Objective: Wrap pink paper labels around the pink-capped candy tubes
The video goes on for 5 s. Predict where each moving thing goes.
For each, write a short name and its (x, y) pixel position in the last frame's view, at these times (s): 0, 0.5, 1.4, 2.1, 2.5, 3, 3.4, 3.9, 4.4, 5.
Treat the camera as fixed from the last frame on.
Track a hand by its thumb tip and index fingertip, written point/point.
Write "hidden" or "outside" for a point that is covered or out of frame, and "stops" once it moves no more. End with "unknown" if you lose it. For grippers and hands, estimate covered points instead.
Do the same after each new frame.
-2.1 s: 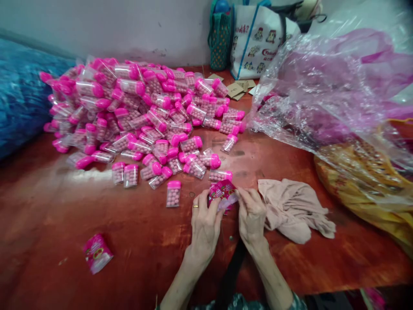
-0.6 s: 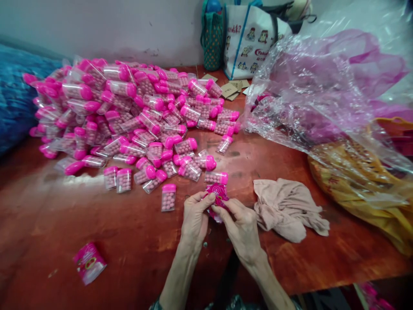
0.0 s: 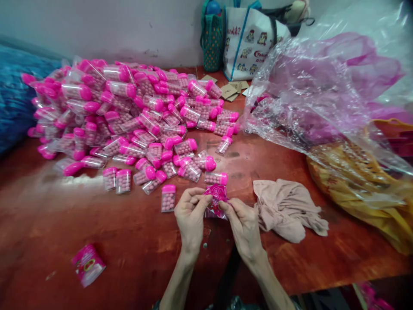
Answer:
pink printed label sleeve: (216, 196) (219, 198) (207, 191) (201, 180) (206, 179) (210, 183) (212, 180) (218, 178) (204, 172) (204, 173)
pink-capped candy tube: (216, 178) (216, 178) (216, 178) (250, 173) (243, 192) (232, 200) (230, 202) (230, 201) (222, 191) (222, 188)
left hand: (210, 196)/(206, 192) (215, 201)/(218, 202) (202, 179)/(199, 180) (195, 170)/(195, 172) (198, 169)/(198, 173) (212, 174)/(210, 181) (218, 176)/(210, 169) (230, 189)/(228, 190) (219, 179)/(216, 181) (214, 179)/(218, 182)
right hand: (223, 204)/(223, 218) (220, 207)/(218, 208) (226, 180)/(223, 190) (250, 169)/(247, 160) (246, 190)/(241, 181) (225, 193)/(230, 179) (222, 200)/(226, 193) (224, 201)/(235, 175) (221, 200)/(232, 182) (226, 198)/(219, 195)

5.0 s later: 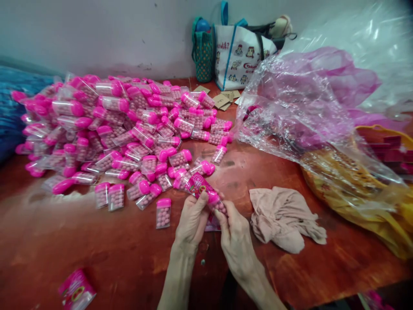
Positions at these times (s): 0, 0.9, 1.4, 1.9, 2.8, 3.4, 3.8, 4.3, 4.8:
pink printed label sleeve: (199, 187) (195, 194) (201, 184) (196, 186) (193, 186) (187, 187) (189, 187) (191, 187) (197, 183)
pink-capped candy tube: (217, 202) (215, 214) (216, 207) (216, 209) (211, 209) stops
left hand: (209, 193)/(213, 195) (202, 201)/(218, 204) (205, 194)/(217, 196) (207, 196)/(212, 194) (200, 192)/(208, 193) (196, 191)/(207, 189) (198, 192)/(209, 188) (207, 194)/(216, 194) (205, 196)/(214, 192)
right hand: (222, 211)/(215, 209) (219, 221)/(210, 207) (218, 220)/(211, 211) (223, 215)/(217, 197) (218, 220)/(213, 199) (220, 214)/(211, 198) (219, 214)/(212, 199) (219, 213)/(212, 203) (216, 213)/(210, 205)

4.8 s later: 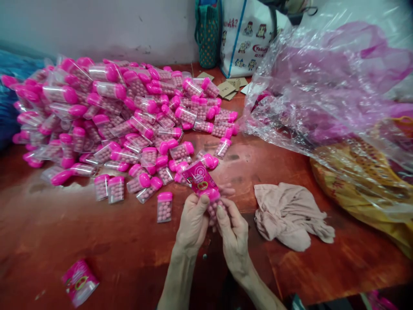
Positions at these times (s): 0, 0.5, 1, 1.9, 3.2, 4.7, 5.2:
pink printed label sleeve: (199, 177) (200, 181) (201, 176) (235, 185) (244, 190) (243, 190) (236, 187)
pink-capped candy tube: (214, 206) (215, 206) (215, 205) (232, 225) (236, 221) (231, 215) (231, 215)
left hand: (209, 192)/(218, 188) (216, 192)/(226, 194) (204, 188)/(221, 186) (227, 205)/(234, 215) (246, 216)/(237, 209) (238, 208)/(229, 199) (236, 210)/(230, 199)
right hand: (220, 210)/(213, 201) (221, 211)/(215, 201) (222, 207)/(214, 203) (242, 211)/(231, 207) (253, 205)/(244, 205) (247, 204)/(244, 205) (246, 203)/(242, 209)

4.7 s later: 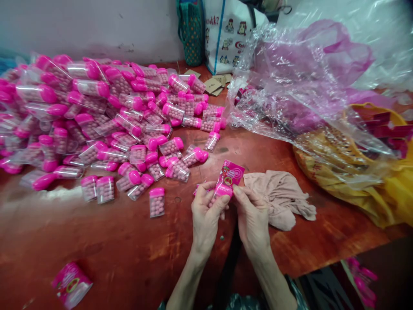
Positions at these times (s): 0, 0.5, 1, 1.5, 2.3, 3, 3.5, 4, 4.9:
pink printed label sleeve: (230, 177) (224, 175) (225, 175) (235, 175) (204, 187) (204, 187) (207, 187) (209, 192) (214, 192)
pink-capped candy tube: (219, 201) (220, 201) (221, 203) (221, 202) (209, 208) stops
left hand: (226, 194)/(218, 187) (224, 196)/(219, 187) (224, 193)/(222, 190) (226, 197)/(225, 189) (201, 186)/(203, 187) (201, 187)/(204, 186) (205, 188)/(207, 187) (207, 190)/(208, 191) (212, 192)/(202, 182)
right hand: (234, 190)/(232, 192) (233, 190)/(230, 196) (232, 188)/(230, 193) (246, 181)/(243, 186) (222, 202)/(218, 196) (218, 200)/(212, 194) (218, 198)/(215, 190) (229, 198)/(220, 191) (229, 191)/(223, 189)

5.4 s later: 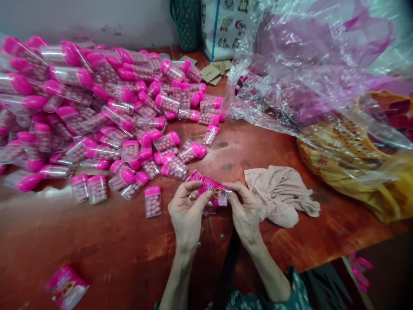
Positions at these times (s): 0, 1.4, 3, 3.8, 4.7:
pink printed label sleeve: (214, 192) (208, 193) (175, 207) (191, 212) (198, 209)
pink-capped candy tube: (208, 211) (208, 211) hidden (213, 242) (223, 230)
left hand: (211, 192)/(202, 185) (207, 193)/(209, 191) (166, 201)/(163, 197) (185, 204)/(189, 201) (206, 223)/(208, 202)
right hand: (228, 191)/(222, 188) (226, 192)/(219, 197) unknown

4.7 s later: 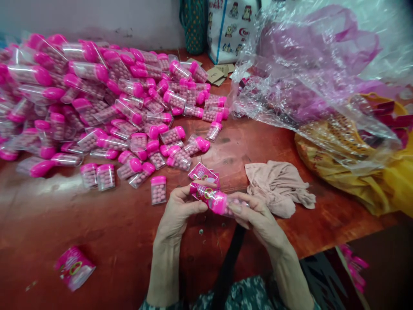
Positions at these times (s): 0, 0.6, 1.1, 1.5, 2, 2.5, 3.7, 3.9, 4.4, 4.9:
pink printed label sleeve: (203, 193) (202, 194) (201, 199) (200, 196) (203, 176) (209, 170) (232, 176) (240, 177) (243, 181) (236, 177)
pink-capped candy tube: (227, 205) (228, 204) (226, 206) (222, 205) (223, 194) (223, 192) (221, 197) (224, 196) (227, 199) (226, 200)
left hand: (210, 204)/(212, 187) (208, 203)/(209, 195) (211, 213)/(214, 198) (209, 211)/(208, 194) (212, 191)/(212, 184) (215, 186)/(221, 182) (234, 199)/(232, 195) (236, 202)/(236, 199) (238, 200)/(236, 198) (230, 194)/(231, 196)
right hand: (230, 205)/(222, 205) (230, 202)/(224, 204) (229, 203)/(224, 204) (225, 208)/(220, 202) (219, 200)/(219, 194) (218, 199)/(216, 197) (229, 188)/(227, 192) (231, 190)/(229, 188) (231, 191)/(230, 194) (230, 191)/(227, 197)

